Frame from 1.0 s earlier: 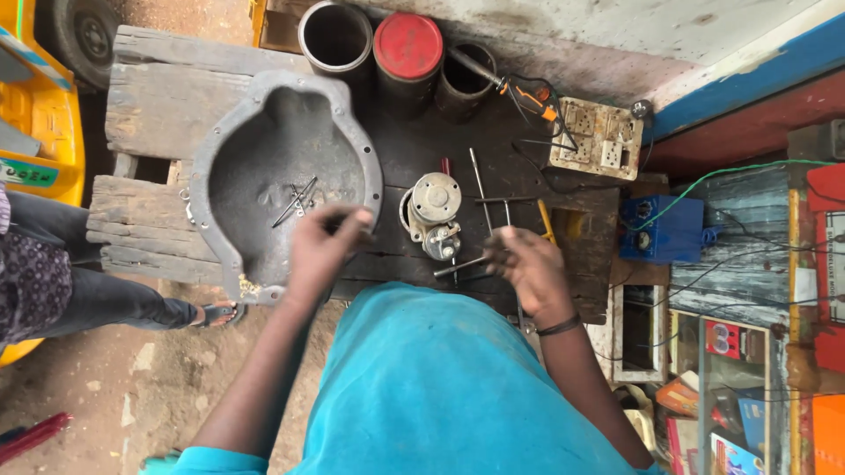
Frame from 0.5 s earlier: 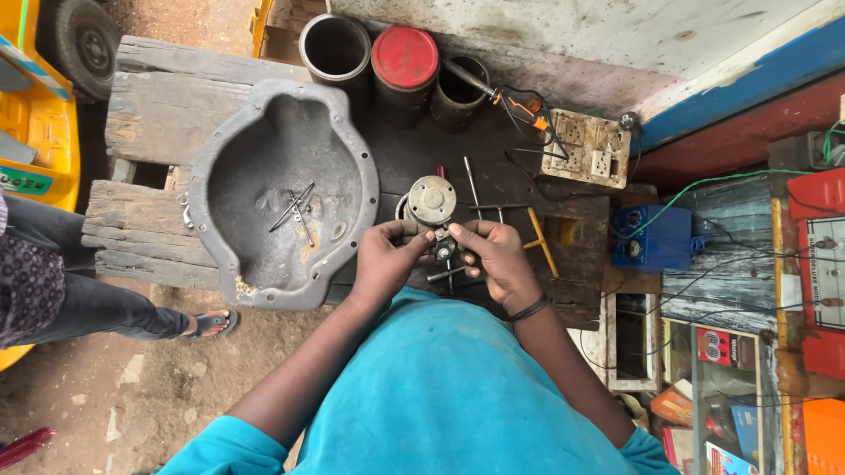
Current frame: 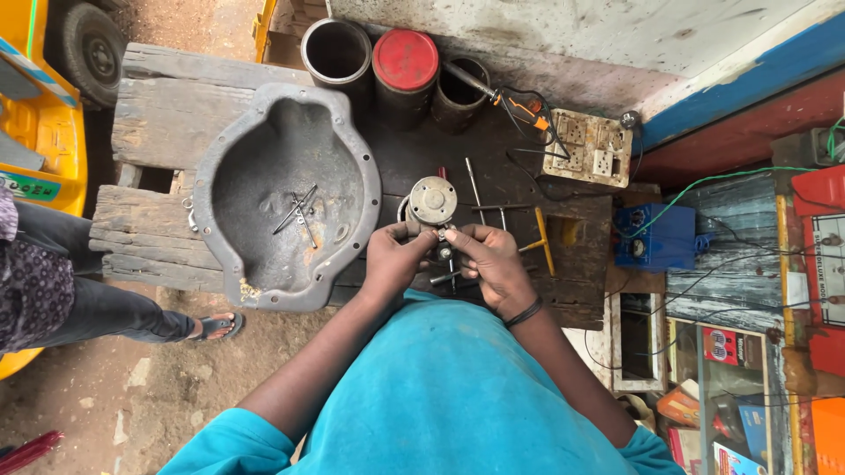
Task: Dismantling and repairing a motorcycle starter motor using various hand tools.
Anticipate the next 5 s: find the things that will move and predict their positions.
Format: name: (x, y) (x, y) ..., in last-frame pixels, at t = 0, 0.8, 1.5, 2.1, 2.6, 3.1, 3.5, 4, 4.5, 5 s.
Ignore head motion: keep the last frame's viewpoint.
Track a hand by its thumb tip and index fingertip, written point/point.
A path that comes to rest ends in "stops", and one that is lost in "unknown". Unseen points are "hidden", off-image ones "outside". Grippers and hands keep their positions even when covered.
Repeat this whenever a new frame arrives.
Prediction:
starter motor cylindrical body with round end cap: (432, 201) (432, 201) (432, 201) (432, 201) (433, 207) (423, 213) (425, 215) stops
starter motor drive housing with solenoid: (433, 235) (433, 235) (433, 235) (433, 235) (430, 240) (415, 234) (409, 233) (407, 231) (405, 232) hidden
left hand: (433, 233)/(435, 235) (436, 232)/(438, 235) (422, 230)/(421, 231) (308, 222)/(286, 209) (437, 238)/(430, 173) (421, 236)/(409, 189) (416, 239)/(410, 193) (418, 238)/(409, 192) (415, 241)/(409, 196) (420, 250)/(410, 192)
right hand: (451, 235)/(456, 242) (449, 235)/(457, 221) (448, 235)/(453, 227) (439, 240)/(456, 229) (468, 220)/(465, 221) (408, 242)/(427, 185) (412, 235)/(425, 188) (411, 237)/(425, 192) (411, 241)/(425, 194) (391, 248)/(424, 196)

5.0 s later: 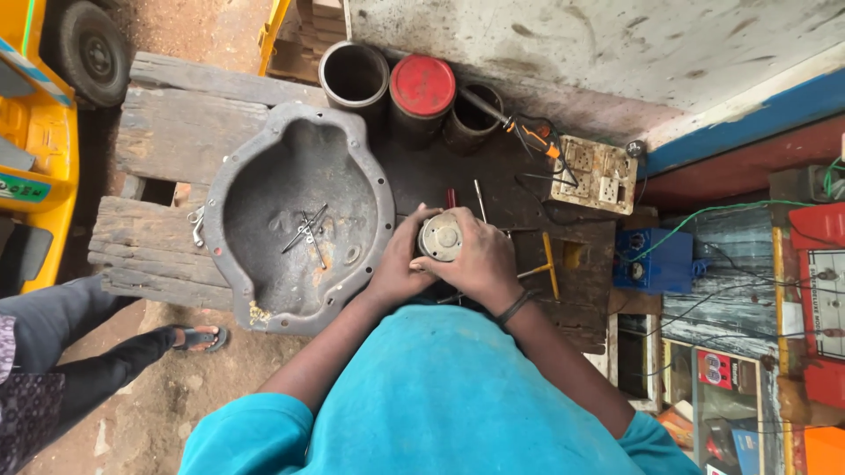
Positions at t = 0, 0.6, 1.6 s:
starter motor cylindrical body with round end cap: (442, 237) (447, 242) (476, 216)
right hand: (414, 265)/(448, 215) (411, 266)/(446, 215) (445, 228)/(472, 197)

